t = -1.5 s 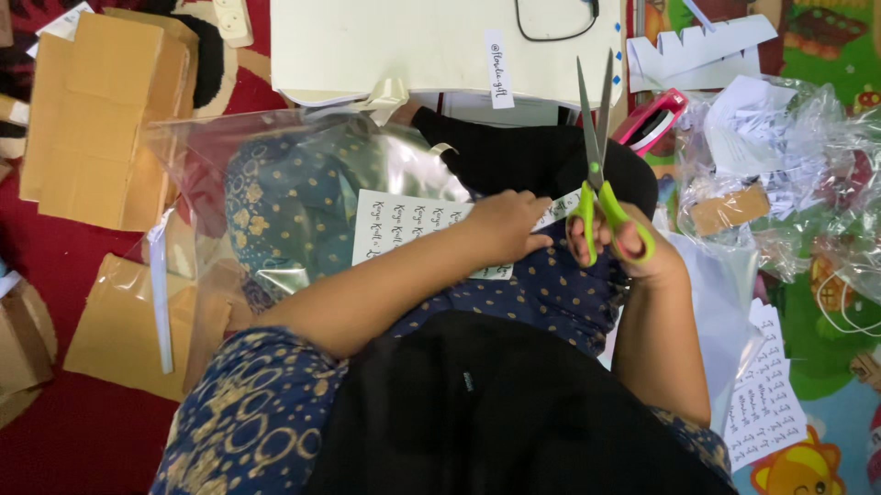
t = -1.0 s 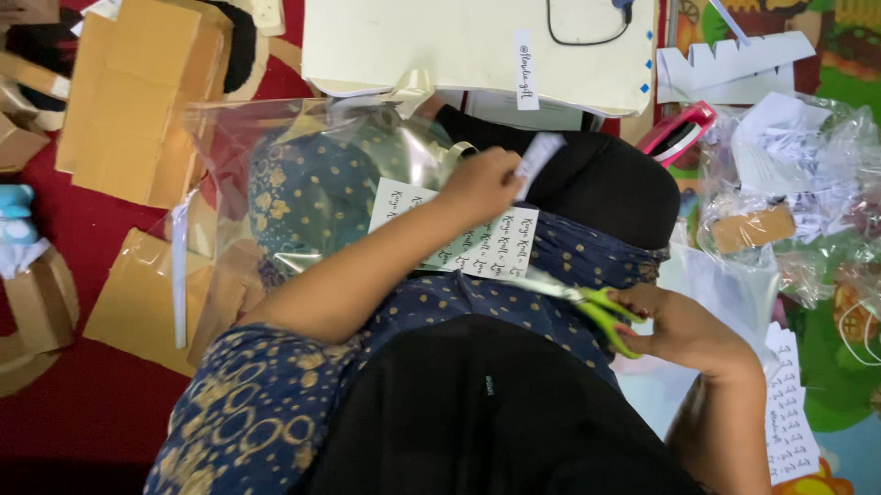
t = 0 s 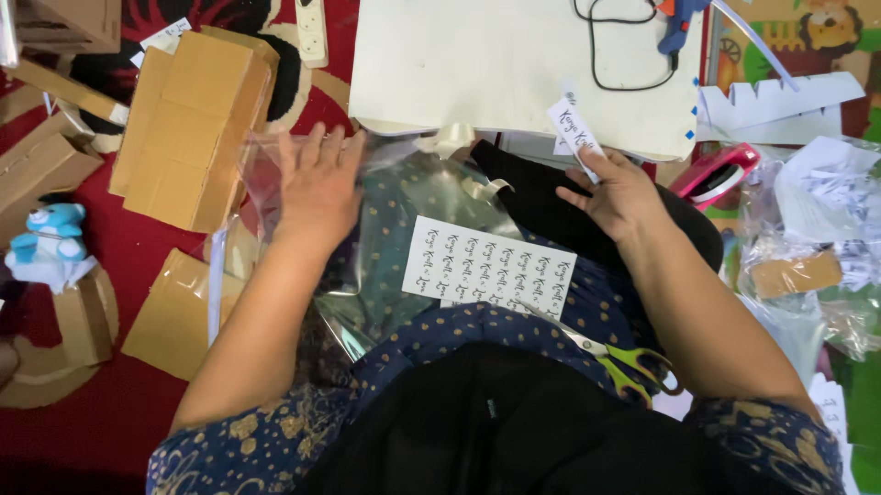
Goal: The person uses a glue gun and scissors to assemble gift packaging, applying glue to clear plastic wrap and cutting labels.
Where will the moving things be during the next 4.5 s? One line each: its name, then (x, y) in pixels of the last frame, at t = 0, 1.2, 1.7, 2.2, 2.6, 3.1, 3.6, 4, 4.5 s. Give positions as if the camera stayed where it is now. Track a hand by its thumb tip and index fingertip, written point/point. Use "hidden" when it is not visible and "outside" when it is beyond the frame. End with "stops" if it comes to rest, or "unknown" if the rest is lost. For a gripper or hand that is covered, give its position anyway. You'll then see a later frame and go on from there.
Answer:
clear plastic bag with ribbon handles: (369, 227) (403, 131) (392, 154) (392, 154) (380, 150) stops
blue hot glue gun: (681, 14) (681, 14) (681, 14) (681, 14) (672, 9) outside outside (592, 13) (529, 43)
label strip reading Karya Kraft: (577, 138) (588, 34) (575, 31) (550, 70) stops
left hand: (361, 175)/(362, 139) outside (457, 78)/(458, 52) (469, 80)/(477, 53) (468, 83)/(469, 45) (467, 83)/(463, 46) (466, 84)/(454, 35) (470, 79)/(449, 38) (471, 75)/(448, 37)
right hand: (583, 147)/(590, 153) (591, 60)/(595, 62) (594, 57)/(598, 64) (591, 61)/(612, 29) (661, 37)/(693, 38) (700, 0)/(713, 4) outside (558, 6)/(571, 17) (488, 48)/(519, 49)

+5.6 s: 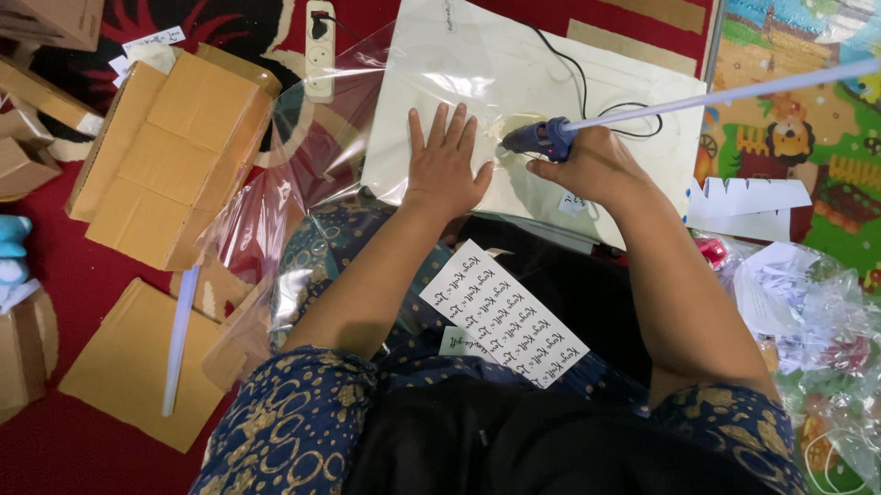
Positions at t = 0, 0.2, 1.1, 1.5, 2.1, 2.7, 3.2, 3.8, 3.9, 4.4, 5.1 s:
blue hot glue gun: (542, 139) (546, 148) (525, 115) (526, 105) (529, 107) (533, 128) (550, 159) (728, 112) (719, 113) (691, 113) (691, 113)
label strip reading Karya Kraft: (571, 203) (571, 203) (571, 203) (571, 203) (571, 203) (571, 203) (571, 203) (571, 203) (571, 203) (571, 203) (572, 175)
right hand: (528, 172)/(558, 170) (533, 182)/(564, 179) (513, 148)/(546, 144) (512, 136)/(540, 132) (515, 139)/(545, 128) (515, 160)/(551, 154) (532, 188)/(570, 185) (689, 118)/(701, 121) (691, 115)/(695, 119) (635, 153)/(641, 147) (564, 162)/(570, 155)

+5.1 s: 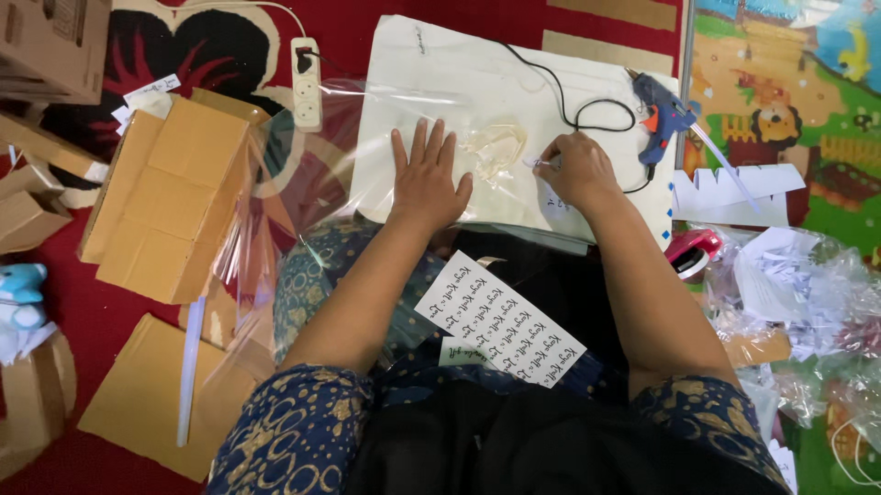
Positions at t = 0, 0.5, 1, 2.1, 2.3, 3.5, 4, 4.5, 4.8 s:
label strip reading Karya Kraft: (545, 180) (526, 149) (480, 150) (477, 158) (473, 146) (474, 148) (475, 145) (478, 153) (478, 153)
left hand: (471, 176)/(451, 136) (469, 176)/(450, 136) (469, 176)/(450, 137) (468, 175)/(465, 139) (468, 175)/(465, 139) (468, 172)/(469, 140) (468, 171)/(469, 138) (469, 172)/(463, 129) (464, 163)/(468, 145)
right hand: (543, 168)/(549, 161) (528, 145)/(527, 119) (479, 144)/(490, 108) (484, 139)/(486, 135) (487, 163)/(482, 153) (471, 206)/(486, 166) (458, 210)/(482, 162) (465, 238)/(481, 183) (487, 314)/(495, 268)

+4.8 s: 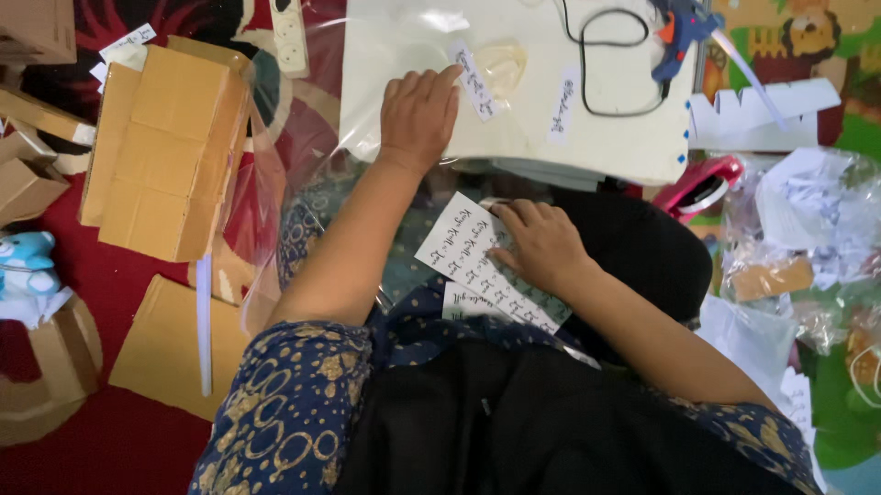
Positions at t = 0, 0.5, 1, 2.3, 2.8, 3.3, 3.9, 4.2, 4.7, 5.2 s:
clear plastic bag with ribbon handles: (358, 144) (372, 165) (357, 180) (374, 82) (354, 93) (346, 72) (365, 63) (346, 67) stops
blue hot glue gun: (686, 25) (686, 25) (686, 25) (686, 25) (686, 25) (686, 25) (676, 17) (673, 15) outside (556, 64)
label strip reading Karya Kraft: (472, 83) (472, 83) (468, 93) (511, 109) (489, 105) (504, 84) (484, 95) stops
large sheet of printed labels: (491, 268) (529, 269) (566, 272) (561, 265) stops
left hand: (456, 90)/(459, 69) (423, 257)/(413, 197) (349, 289)/(352, 261) unknown
right hand: (490, 254)/(496, 206) (559, 277)/(547, 229) (585, 281)/(592, 228) (513, 97)/(521, 104) (484, 74)/(495, 86) (492, 64)/outside (655, 59)/(687, 55) (658, 48)/(680, 55) (703, 39)/(711, 25) (543, 98)/(563, 107)

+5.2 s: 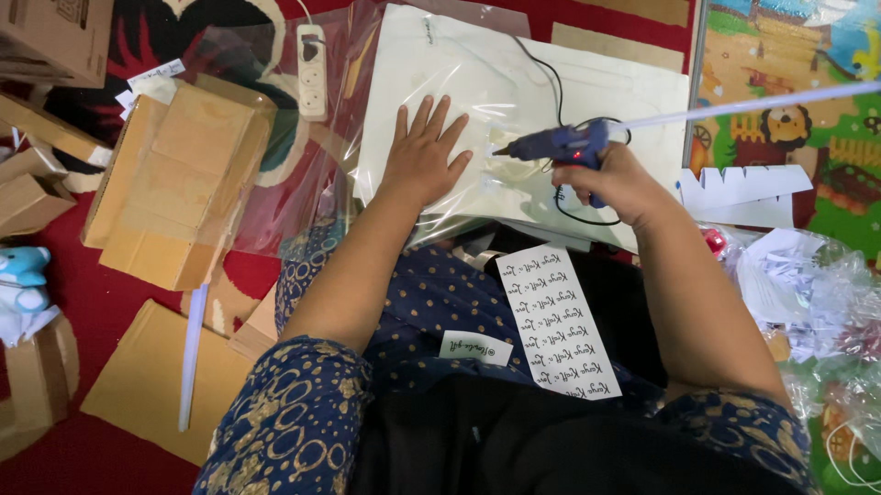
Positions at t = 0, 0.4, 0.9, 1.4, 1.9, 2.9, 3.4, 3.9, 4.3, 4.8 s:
blue hot glue gun: (564, 144) (536, 164) (530, 157) (536, 118) (532, 144) (685, 93) (660, 100) (662, 108) stops
right hand: (552, 175)/(570, 184) (533, 191)/(556, 189) (521, 188)/(550, 185) (520, 151)/(559, 149) (519, 185)/(553, 172) (662, 101)/(662, 110) (639, 131)/(662, 131) (562, 224)/(557, 207) (565, 226)/(565, 209) (565, 225)/(570, 204)

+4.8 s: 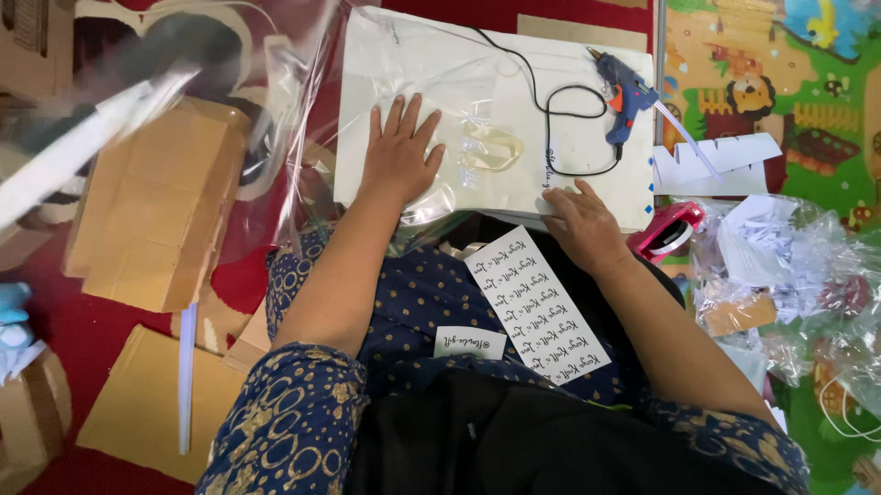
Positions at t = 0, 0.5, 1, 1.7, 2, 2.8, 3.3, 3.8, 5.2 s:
clear plastic bag with ribbon handles: (341, 127) (341, 127) (341, 127) (341, 127) (365, 151) (341, 153) (319, 157) stops
label strip with @ gift handle: (548, 168) (549, 173) (550, 172) (546, 173) (551, 171) (496, 113) (463, 123) (468, 129) (459, 133)
left hand: (444, 147)/(438, 116) (442, 147)/(436, 116) (444, 146)/(438, 114) (443, 146)/(436, 111) (443, 147)/(421, 95) (439, 146)/(414, 87) (438, 145)/(416, 88) stops
right hand: (544, 212)/(546, 191) (550, 206)/(559, 172) (540, 208)/(553, 182) (534, 210)/(559, 179) (549, 202)/(562, 172) (515, 109)/(504, 104) (477, 137)/(471, 129) (480, 153)/(480, 153) (450, 174)/(462, 162)

